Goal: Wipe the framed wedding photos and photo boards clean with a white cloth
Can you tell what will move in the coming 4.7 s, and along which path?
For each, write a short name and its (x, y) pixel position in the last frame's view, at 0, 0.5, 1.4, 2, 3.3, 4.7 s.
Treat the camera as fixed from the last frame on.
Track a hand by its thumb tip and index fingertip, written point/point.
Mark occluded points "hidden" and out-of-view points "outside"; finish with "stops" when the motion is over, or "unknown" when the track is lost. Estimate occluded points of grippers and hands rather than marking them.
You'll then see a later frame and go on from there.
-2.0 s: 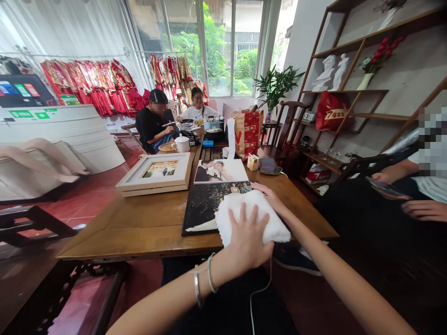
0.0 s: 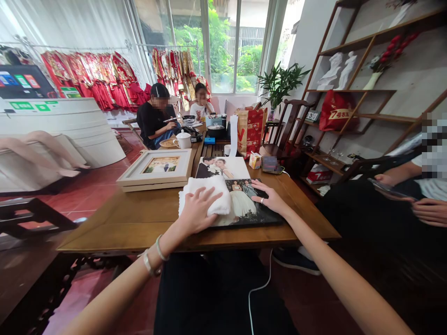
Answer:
white cloth: (205, 198) (211, 211) (212, 214) (210, 186) (217, 187) (246, 209)
left hand: (214, 214)/(222, 195) (218, 232)/(231, 209) (218, 239)/(233, 212) (222, 193)/(224, 180) (231, 198)/(234, 183) (265, 235)/(264, 206)
right hand: (251, 197)/(249, 185) (252, 196)/(249, 186) (252, 196)/(249, 185) (253, 197)/(249, 186) (251, 196)/(249, 186) (257, 190)/(250, 183)

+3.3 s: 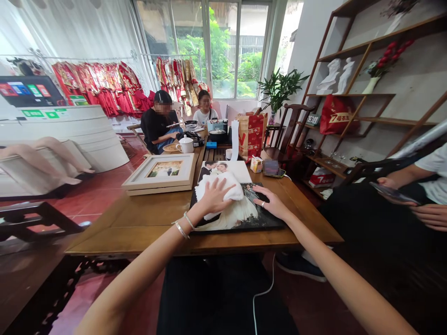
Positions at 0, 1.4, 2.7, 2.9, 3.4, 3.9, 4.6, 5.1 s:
white cloth: (219, 191) (247, 212) (242, 224) (236, 212) (237, 184) (245, 222) (238, 198) (237, 216)
left hand: (233, 202)/(235, 186) (267, 238)/(266, 210) (257, 250)/(264, 221) (251, 232)/(257, 211) (249, 198)/(252, 184) (262, 248)/(265, 219) (253, 213)/(254, 195) (251, 239)/(257, 214)

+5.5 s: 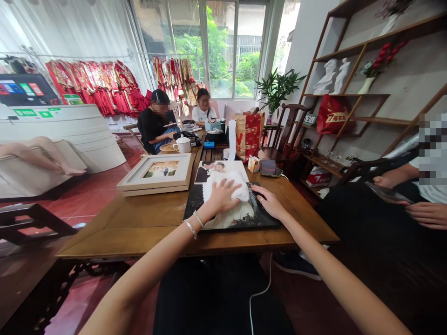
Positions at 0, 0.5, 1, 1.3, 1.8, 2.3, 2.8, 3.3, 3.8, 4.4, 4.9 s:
white cloth: (226, 191) (225, 227) (218, 190) (215, 193) (210, 225) (206, 191) (201, 203) (200, 225) (212, 186) (224, 208) (229, 195)
left hand: (238, 201)/(242, 186) (237, 257)/(249, 225) (227, 206)/(235, 189) (222, 208)/(231, 191) (212, 254)/(233, 223) (216, 201)/(222, 186) (207, 222)/(219, 202) (206, 251)/(224, 222) (225, 198)/(228, 183) (234, 229)/(242, 205) (241, 209)/(244, 191)

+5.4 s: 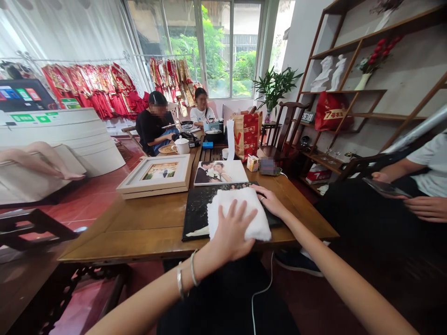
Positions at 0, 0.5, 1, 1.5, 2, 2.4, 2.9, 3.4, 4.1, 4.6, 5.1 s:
white cloth: (238, 215) (209, 192) (208, 192) (212, 223) (208, 192) (206, 203) (217, 206) (228, 204) (233, 192) (248, 220) (232, 183)
left hand: (252, 239)/(257, 211) (220, 205)/(226, 190) (219, 204)/(224, 189) (216, 249)/(233, 220) (220, 202)/(223, 188) (215, 220)/(223, 201) (226, 222)/(233, 202) (241, 224)/(245, 203) (249, 206)/(248, 190) (271, 244)/(267, 216) (243, 199)/(247, 186)

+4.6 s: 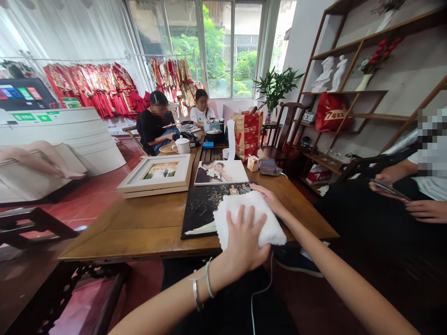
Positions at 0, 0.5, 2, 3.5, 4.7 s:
white cloth: (248, 220) (232, 182) (222, 219) (209, 194) (203, 204)
left hand: (271, 244)/(267, 216) (243, 199)/(247, 185) (233, 243)/(241, 215) (218, 209)/(225, 192) (212, 223)/(220, 201)

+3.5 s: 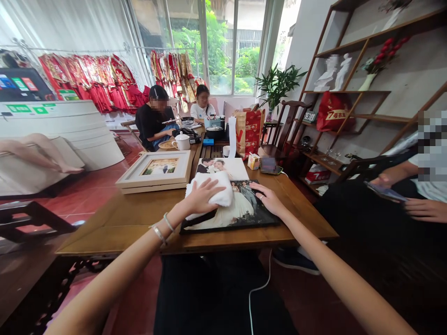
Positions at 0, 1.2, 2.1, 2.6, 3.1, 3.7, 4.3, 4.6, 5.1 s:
white cloth: (209, 191) (203, 201) (215, 210) (211, 186) (219, 211) (210, 190) (196, 208) (197, 208) (213, 189)
left hand: (218, 206)/(226, 189) (212, 220)/(220, 198) (220, 233)/(235, 210) (223, 196)/(227, 183) (226, 234)/(237, 209) (223, 206)/(226, 189) (203, 220)/(207, 202) (204, 221)/(209, 203) (227, 201)/(228, 184)

